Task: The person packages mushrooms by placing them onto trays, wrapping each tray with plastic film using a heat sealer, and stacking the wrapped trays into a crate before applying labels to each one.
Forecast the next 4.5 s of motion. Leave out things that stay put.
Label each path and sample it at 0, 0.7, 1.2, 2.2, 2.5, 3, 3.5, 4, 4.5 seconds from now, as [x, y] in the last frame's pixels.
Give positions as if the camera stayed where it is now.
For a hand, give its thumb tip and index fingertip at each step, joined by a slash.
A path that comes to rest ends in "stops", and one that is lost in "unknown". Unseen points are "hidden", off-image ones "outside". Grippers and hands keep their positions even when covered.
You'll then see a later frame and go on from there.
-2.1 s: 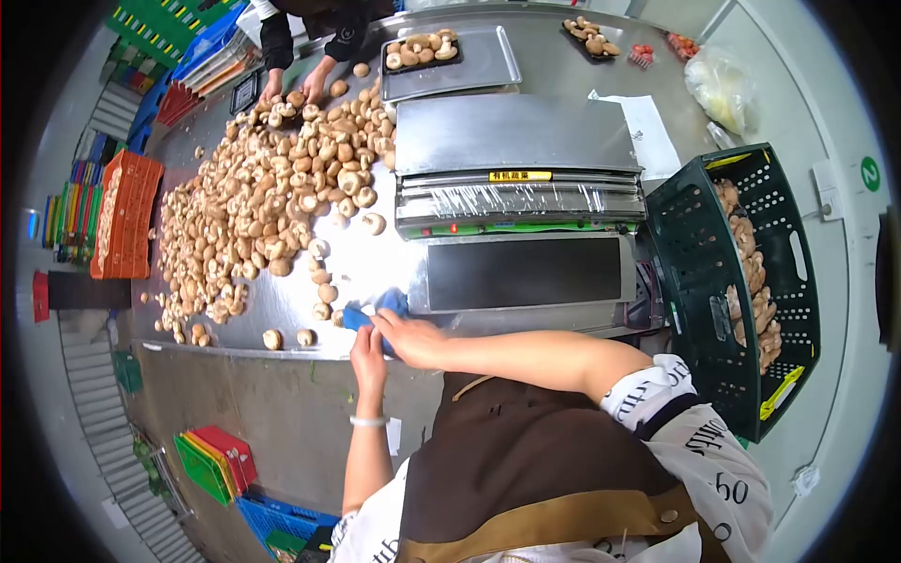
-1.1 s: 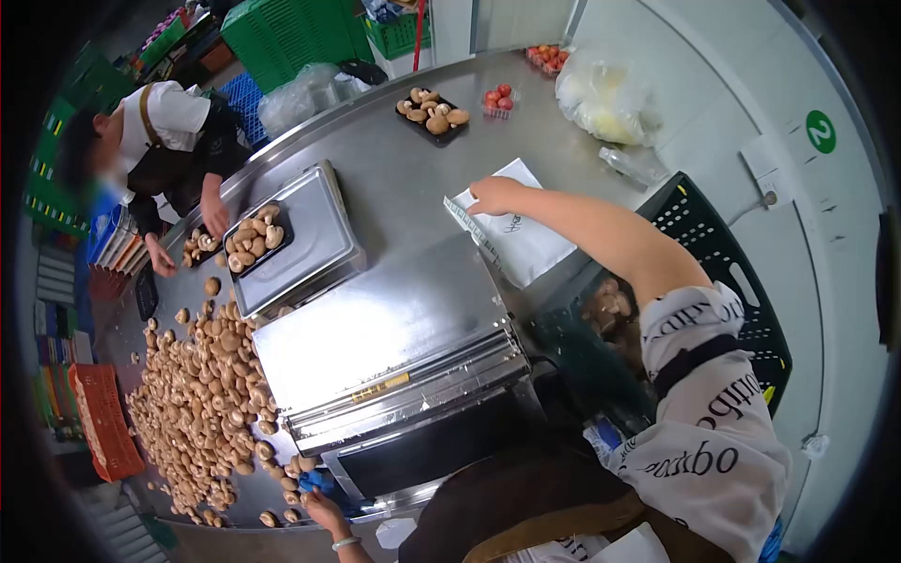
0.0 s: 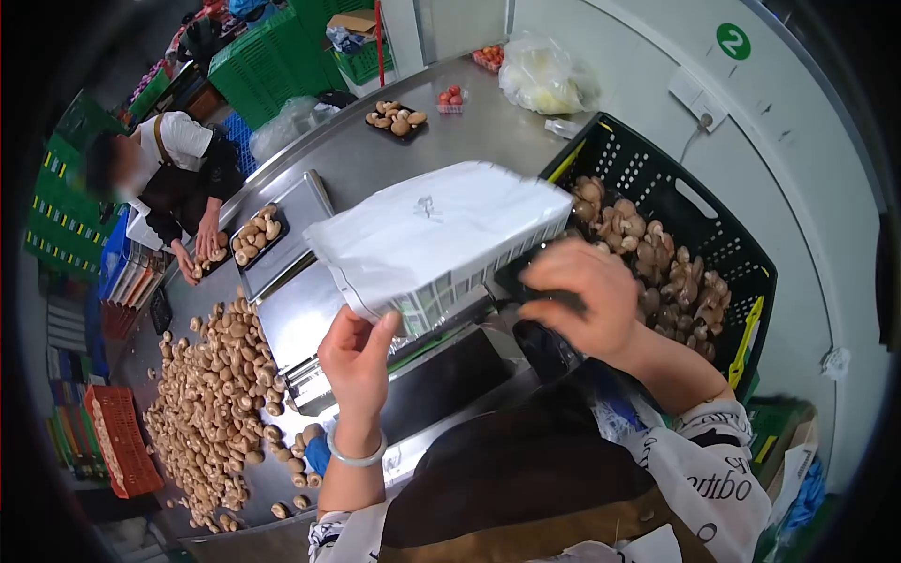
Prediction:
white sheet of green labels: [436, 239] [471, 393] [518, 367] [540, 356] [577, 352] [568, 371] [562, 348] [549, 369] [594, 377]
left hand: [393, 315]/[386, 300] [406, 370]/[399, 370] [450, 329]/[453, 347] [462, 323]/[465, 339] [501, 312]/[500, 331] [475, 319]/[475, 338] [432, 299]/[445, 312] [426, 312]/[434, 323] [577, 363]/[567, 360]
right hand: [521, 312]/[538, 276] [491, 370]/[506, 358] [522, 339]/[519, 289] [602, 227]/[601, 222] [634, 236]/[635, 224] [680, 311]/[677, 297] [650, 336]/[651, 305] [629, 351]/[627, 345] [631, 362]/[640, 368]

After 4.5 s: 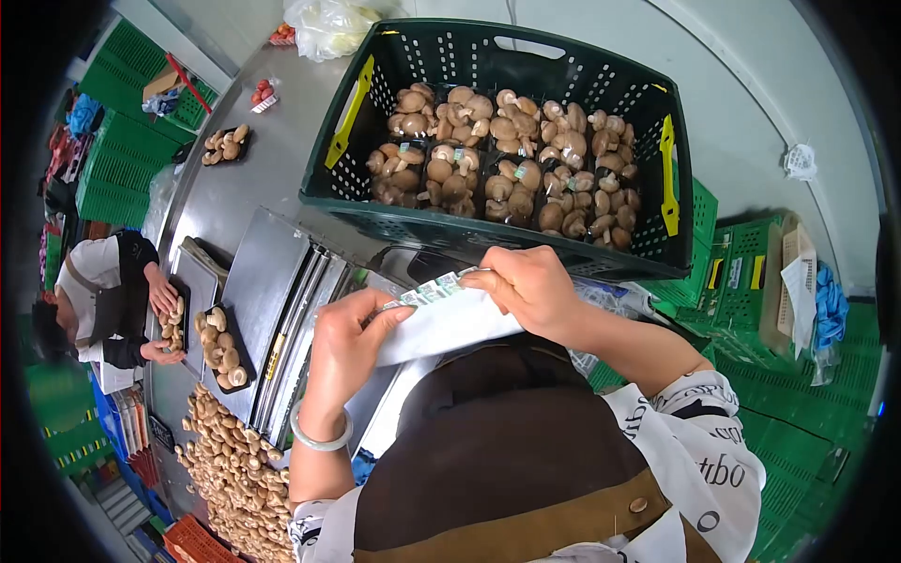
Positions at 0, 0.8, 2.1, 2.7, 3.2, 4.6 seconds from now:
white sheet of green labels: [443, 315] [439, 335] [417, 326] [443, 280] [433, 281] [307, 177]
left hand: [402, 315]/[392, 316] [399, 301]/[397, 296] [380, 262]/[373, 262] [400, 192]/[388, 183] [354, 205]/[346, 204] [293, 200]/[274, 176]
right hand: [466, 285]/[489, 284] [485, 193]/[486, 180] [547, 100]/[546, 94] [418, 185]/[435, 172] [390, 175]/[384, 160] [404, 79]/[401, 72]

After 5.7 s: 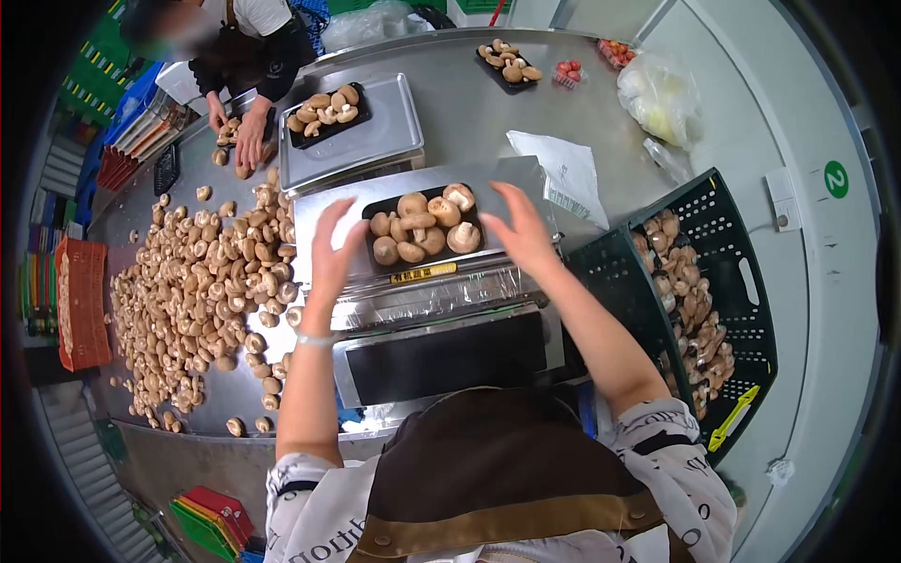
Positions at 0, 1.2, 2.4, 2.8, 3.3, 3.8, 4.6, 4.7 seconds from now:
black tray of mushrooms: [424, 228] [425, 238] [455, 361] [496, 384] [532, 444] [555, 431] [665, 229] [670, 227]
clear plastic film: [434, 297] [426, 232] [453, 360] [495, 381] [447, 288] stops
left hand: [360, 227]/[351, 203] [379, 204]/[379, 200] [396, 359]/[388, 357] [426, 356]/[422, 352] [546, 427]/[551, 400] [602, 423]/[605, 415] [472, 249]/[471, 248] [404, 201]/[392, 188]
right hand: [485, 217]/[495, 186] [449, 186]/[452, 189] [508, 340]/[511, 332] [582, 379]/[586, 378] [557, 449]/[535, 444] [621, 468]/[618, 405] [678, 234]/[680, 236] [697, 233]/[709, 231]

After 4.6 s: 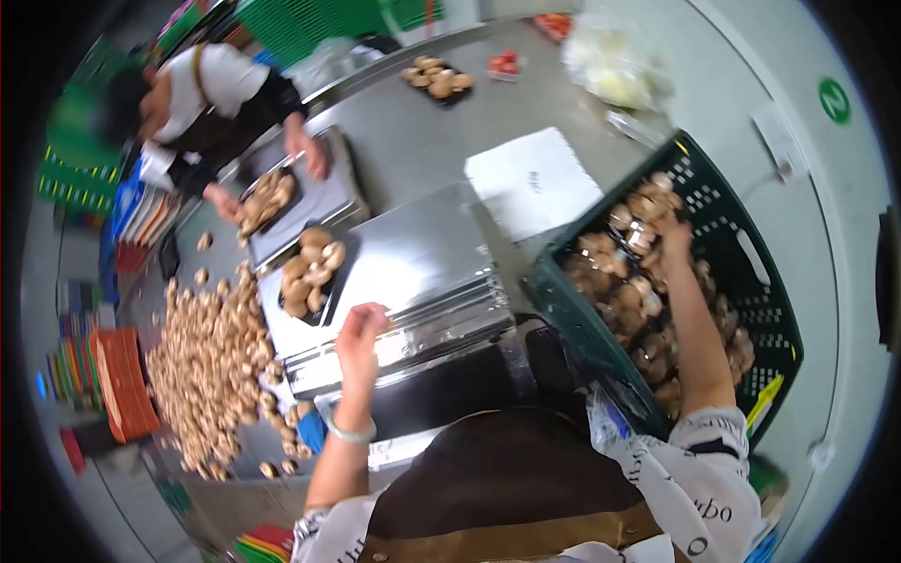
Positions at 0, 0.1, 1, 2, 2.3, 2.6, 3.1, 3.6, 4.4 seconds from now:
black tray of mushrooms: [313, 273] [313, 273] [313, 273] [339, 296] [347, 319] [333, 350] [414, 414] [415, 420] [480, 497]
clear plastic film: [415, 331] [415, 331] [415, 331] [358, 270] [370, 310] [362, 336] [425, 405] [423, 410] [397, 341]
left hand: [378, 314]/[379, 312] [306, 286]/[296, 275] [255, 336]/[257, 338] [289, 273]/[292, 278] [309, 298]/[318, 307] [284, 332]/[296, 343] [368, 397]/[366, 408] [352, 418]/[346, 417] [476, 463]/[476, 440]
right hand: [661, 215]/[665, 215] [679, 211]/[694, 204] [432, 298]/[440, 271] [367, 240]/[377, 234] [361, 271]/[383, 276] [357, 306]/[376, 308] [431, 380]/[451, 379] [485, 389]/[490, 385] [481, 498]/[468, 492]

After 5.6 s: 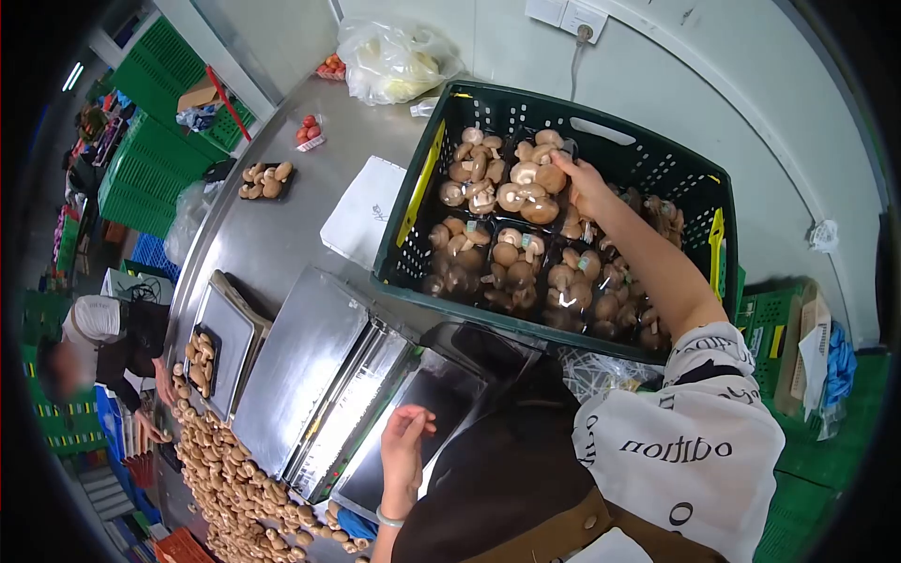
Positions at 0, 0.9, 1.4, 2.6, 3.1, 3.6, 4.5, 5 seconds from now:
black tray of mushrooms: [536, 177] [509, 178] hidden [530, 186] stops
black tray of mushrooms: [201, 362] [201, 362] [201, 362] [281, 399] [282, 403] [282, 403] [288, 449] [387, 465]
clear plastic film: [345, 408] [345, 408] [345, 408] [345, 408] [350, 418] [259, 408] [318, 426] [405, 448]
left hand: [423, 417]/[422, 412] [402, 413]/[403, 409] [187, 414]/[196, 410] [259, 430]/[267, 421] [310, 471]/[308, 478] [187, 466]/[195, 468] [256, 454]/[270, 454] [352, 466]/[357, 474]
right hand: [554, 153]/[551, 157] [475, 178]/[482, 148] [261, 240]/[251, 224] [300, 365]/[304, 356] [363, 385]/[371, 373] [243, 333]/[248, 341] [280, 401]/[298, 398] [379, 421]/[401, 414]

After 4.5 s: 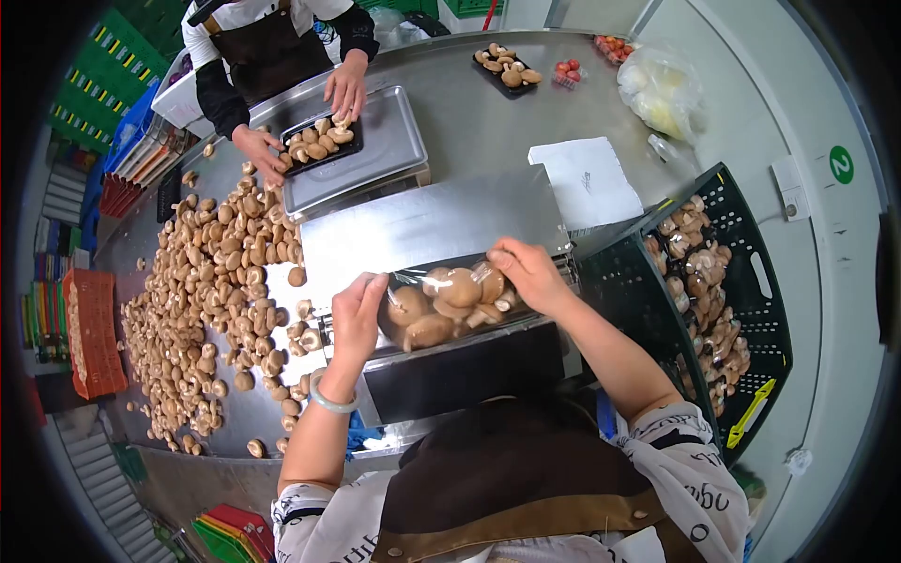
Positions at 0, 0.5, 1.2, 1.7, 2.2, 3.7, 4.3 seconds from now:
black tray of mushrooms: [446, 303] [476, 383] [519, 400] [564, 461] [598, 478] [722, 313] [722, 313]
black tray of mushrooms: [318, 142] [318, 142] [318, 142] [318, 142] [318, 142] [379, 228] [425, 248]
clear plastic film: [446, 300] [471, 377] [507, 391] [458, 308] stops
left hand: [380, 277]/[385, 289] [430, 360]/[416, 370] [432, 372]/[432, 363] [567, 422]/[574, 391] [559, 462]/[576, 441] [361, 218]/[349, 210] [360, 231]/[358, 216]
right hand: [492, 252]/[496, 262] [504, 339]/[515, 346] [598, 383]/[603, 383] [548, 462]/[541, 444] [628, 493]/[633, 445] [626, 255]/[629, 227] [505, 229]/[513, 204]

